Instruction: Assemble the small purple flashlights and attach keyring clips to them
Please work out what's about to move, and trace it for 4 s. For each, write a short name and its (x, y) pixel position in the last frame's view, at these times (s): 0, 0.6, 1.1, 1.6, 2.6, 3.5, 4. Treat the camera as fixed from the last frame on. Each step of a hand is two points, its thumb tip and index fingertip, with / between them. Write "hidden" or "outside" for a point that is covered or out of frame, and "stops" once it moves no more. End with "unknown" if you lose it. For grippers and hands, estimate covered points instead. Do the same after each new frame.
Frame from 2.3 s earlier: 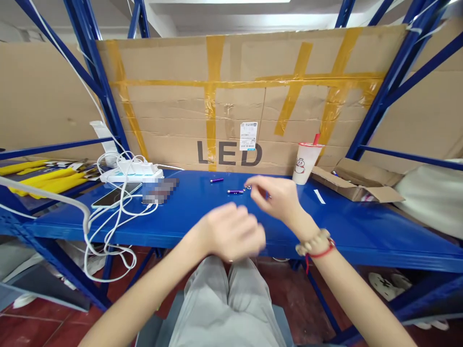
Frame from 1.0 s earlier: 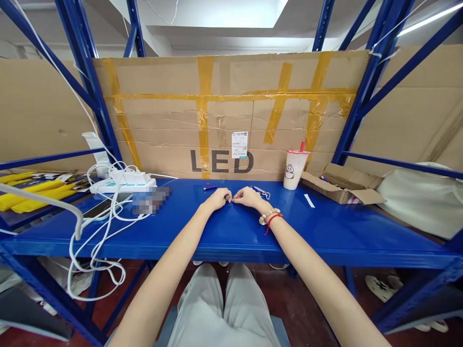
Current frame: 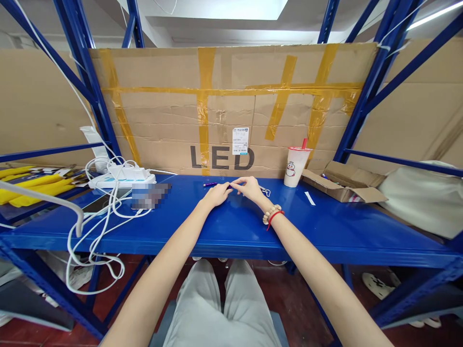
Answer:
right hand: (231, 184)/(230, 185) (229, 187)/(230, 190) (246, 186)/(242, 183) (239, 193)/(236, 192) (235, 195)/(235, 195) (229, 185)/(229, 186) (231, 184)/(231, 185)

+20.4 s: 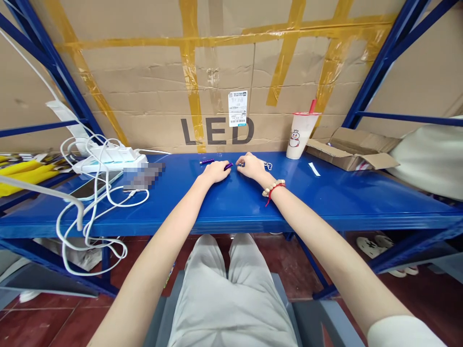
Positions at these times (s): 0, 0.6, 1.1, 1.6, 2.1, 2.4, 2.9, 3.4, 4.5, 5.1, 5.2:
right hand: (239, 167)/(236, 165) (236, 170)/(234, 170) (231, 173)/(228, 168) (230, 172)/(230, 171) (230, 172)/(231, 172) (231, 172)/(230, 172) (232, 171)/(230, 171) (236, 171)/(234, 169) (236, 164)/(232, 164) stops

